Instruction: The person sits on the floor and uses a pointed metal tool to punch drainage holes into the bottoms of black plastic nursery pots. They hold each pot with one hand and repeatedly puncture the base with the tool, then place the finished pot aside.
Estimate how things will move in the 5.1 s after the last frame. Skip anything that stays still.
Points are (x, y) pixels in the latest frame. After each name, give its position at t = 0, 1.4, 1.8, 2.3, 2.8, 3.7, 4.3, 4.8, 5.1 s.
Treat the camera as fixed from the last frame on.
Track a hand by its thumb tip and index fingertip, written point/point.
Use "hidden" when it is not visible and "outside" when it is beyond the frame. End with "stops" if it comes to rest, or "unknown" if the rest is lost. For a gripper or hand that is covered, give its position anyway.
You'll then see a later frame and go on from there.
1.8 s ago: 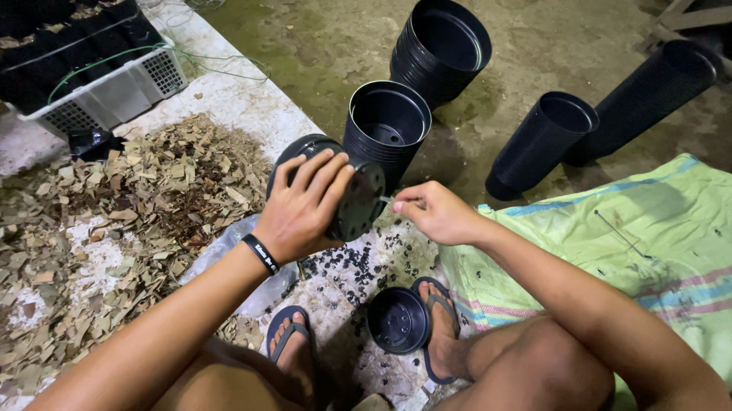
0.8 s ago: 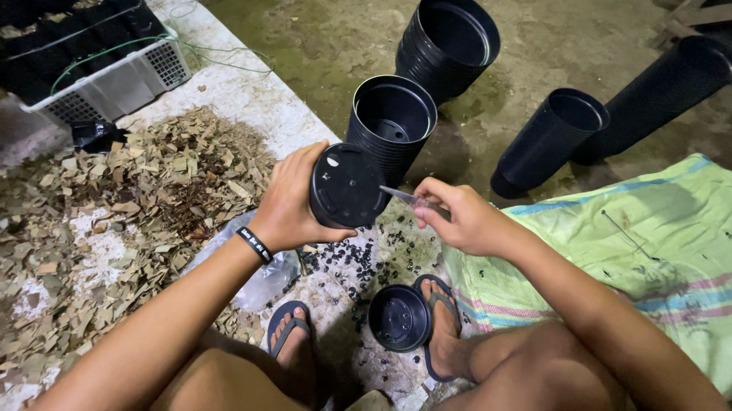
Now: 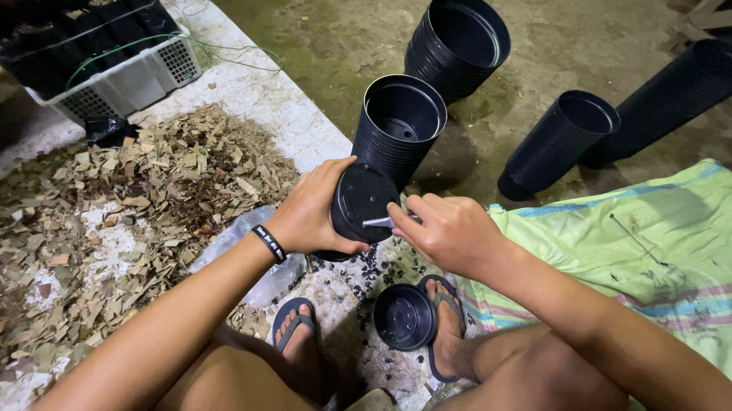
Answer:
small metal knife: (382, 223) (379, 215) (382, 224) (381, 228) (384, 220) (435, 162) (405, 117) (432, 151) (432, 154)
black plastic nursery pot: (359, 208) (342, 181) (339, 173) (341, 179) (344, 168) (366, 187) (414, 102) (407, 113) (407, 113)
left hand: (364, 249)/(353, 156) (355, 229)/(353, 145) (354, 226)/(351, 144) (355, 235)/(359, 151) (355, 198)/(358, 150) (372, 245)/(338, 136) (403, 344)/(410, 320) (411, 353)/(411, 351) (415, 353)/(413, 354)
right hand: (397, 233)/(393, 209) (400, 231)/(394, 216) (387, 224)/(374, 238) (387, 238)/(389, 232) (397, 221)/(392, 246) (426, 188)/(413, 189) (422, 134)/(417, 118) (441, 173)/(443, 164) (440, 175)/(448, 169)

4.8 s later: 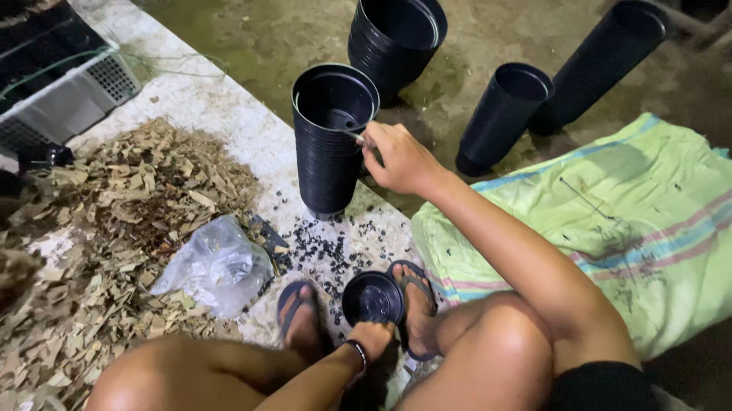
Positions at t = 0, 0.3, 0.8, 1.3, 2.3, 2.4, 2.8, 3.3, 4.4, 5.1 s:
small metal knife: (355, 136) (355, 139) (341, 147) (335, 156) (330, 164) (328, 166) (331, 141) (329, 152) (334, 152) (317, 163)
black plastic nursery pot: (373, 301) (378, 297) (382, 300) (386, 303) (382, 304) (379, 297) (339, 217) (302, 178) (248, 176) (255, 188)
left hand: (384, 336)/(384, 334) (389, 335)/(387, 337) (390, 339)/(390, 341) (392, 337)/(389, 337) (395, 337)/(394, 340) (393, 323)/(392, 326) (297, 189)/(303, 193) (270, 171)/(285, 176) (294, 238)/(267, 142) (293, 243)/(275, 148)
right hand: (368, 156)/(367, 147) (368, 158)/(373, 151) (354, 162)/(359, 155) (347, 169)/(351, 162) (341, 176)/(345, 170) (339, 177)/(344, 170) (331, 174)/(343, 161) (328, 222)/(324, 143) (343, 168)/(342, 154) (330, 168)/(330, 152)

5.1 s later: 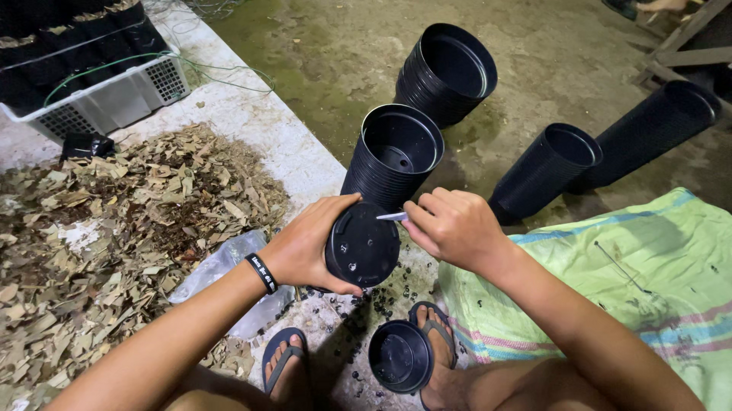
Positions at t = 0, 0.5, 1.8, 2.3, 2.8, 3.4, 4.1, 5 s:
small metal knife: (395, 217) (392, 219) (379, 211) (383, 219) (384, 213) (384, 222) (389, 213) (396, 210)
black plastic nursery pot: (359, 247) (359, 257) (349, 242) (334, 233) (337, 222) (334, 216) (338, 213) (353, 230)
left hand: (357, 292)/(357, 196) (361, 296)/(362, 206) (355, 289)/(352, 196) (345, 283)/(359, 202) (355, 276)/(355, 192) (343, 267)/(358, 202) (352, 251)/(370, 199) (357, 275)/(345, 183)
right hand: (407, 223)/(410, 209) (401, 228)/(411, 213) (410, 235)/(387, 210) (399, 230)/(379, 215) (395, 227)/(387, 204) (391, 232)/(379, 225) (403, 219)/(402, 230) (413, 219)/(414, 212)

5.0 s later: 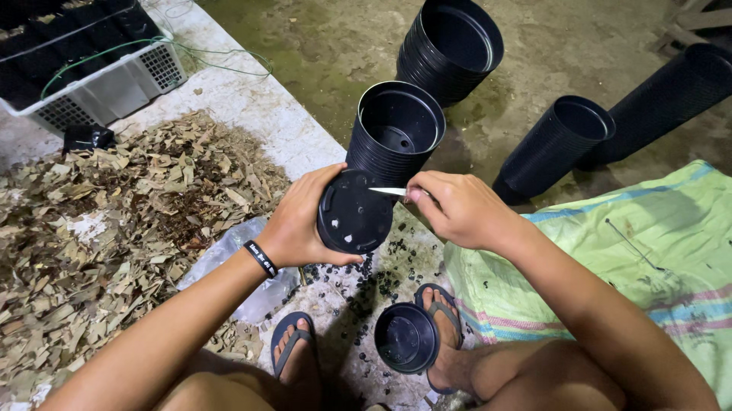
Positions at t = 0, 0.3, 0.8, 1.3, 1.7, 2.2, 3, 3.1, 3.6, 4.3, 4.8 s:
small metal knife: (393, 191) (388, 186) (394, 204) (386, 189) (390, 195) (394, 201) (398, 216) (392, 216) (385, 222) (382, 219) (381, 211)
black plastic nursery pot: (351, 212) (346, 214) (334, 205) (335, 203) (336, 202) (335, 201) (344, 206) (344, 205) (346, 209) (336, 206) (335, 199)
left hand: (357, 258)/(341, 165) (362, 262)/(351, 172) (346, 257)/(370, 191) (358, 256)/(356, 168) (361, 227)/(371, 176) (353, 236)/(372, 187) (356, 251)/(328, 160) (356, 250)/(328, 159) (359, 253)/(341, 166) (354, 255)/(348, 165) (355, 246)/(336, 160)
right hand: (411, 199)/(412, 192) (410, 203)/(408, 185) (401, 209)/(402, 210) (410, 209)/(407, 185) (412, 213)/(403, 180) (404, 204)/(403, 205) (414, 224)/(414, 212) (407, 228)/(410, 213) (401, 229)/(400, 211) (392, 222)/(401, 227) (409, 229)/(396, 208)

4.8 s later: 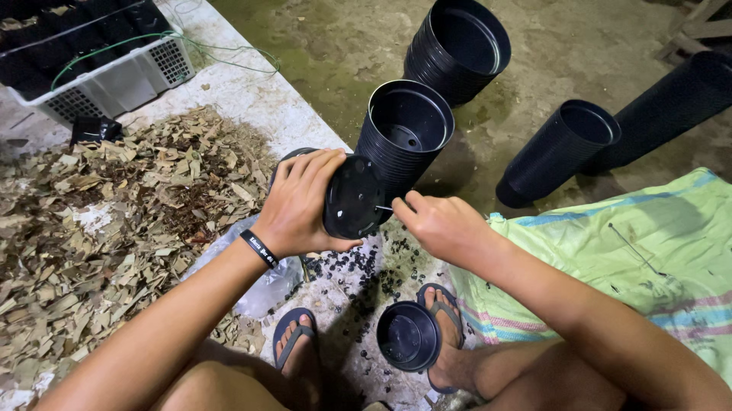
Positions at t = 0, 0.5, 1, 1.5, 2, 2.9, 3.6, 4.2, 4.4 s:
small metal knife: (385, 208) (390, 212) (389, 200) (397, 207) (388, 204) (389, 203) (397, 200) (377, 214) (376, 220)
black plastic nursery pot: (340, 195) (334, 187) (330, 181) (331, 179) (334, 183) (340, 189) (336, 187) (355, 225) (356, 238)
left hand: (359, 243)/(341, 155) (356, 241)/(348, 158) (360, 227)/(338, 148) (358, 230)/(343, 154) (359, 231)/(347, 159) (360, 240)/(350, 161) (350, 231)/(313, 144) (367, 260)/(355, 174) (366, 271)/(362, 186)
right hand: (413, 226)/(401, 204) (398, 210)/(399, 225) (401, 208)/(401, 205) (395, 211)/(397, 216) (400, 208)/(404, 217) (396, 203)/(400, 221) (409, 204)/(409, 220) (396, 222)/(395, 210) (400, 231)/(398, 218)

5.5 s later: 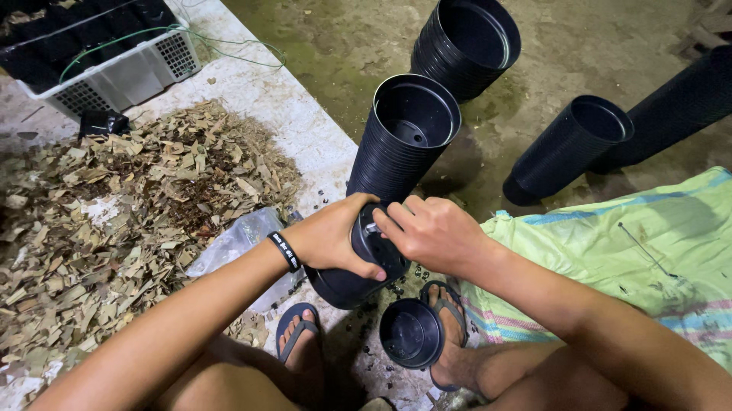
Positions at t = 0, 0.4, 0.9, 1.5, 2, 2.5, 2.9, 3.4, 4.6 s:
small metal knife: (373, 227) (376, 223) (377, 224) (372, 217) (373, 212) (371, 214) (376, 218) (381, 221) hidden
black plastic nursery pot: (363, 253) (353, 222) (352, 224) (336, 196) (330, 178) (329, 180) (340, 179) (337, 174) (440, 65)
left hand: (377, 277)/(376, 202) (372, 264)/(369, 176) (370, 267)/(368, 180) (352, 248)/(367, 166) (357, 232)/(359, 149) (362, 228)/(358, 147) (365, 223)/(369, 157) (363, 215)/(359, 153) (407, 294)/(409, 248)
right hand: (390, 235)/(381, 210) (386, 234)/(397, 222) (386, 238)/(394, 231) (387, 225)/(389, 226) (386, 217)/(386, 218) (385, 231)/(384, 220) (383, 227)/(389, 237) (390, 213)/(386, 242) (453, 117)/(464, 109)

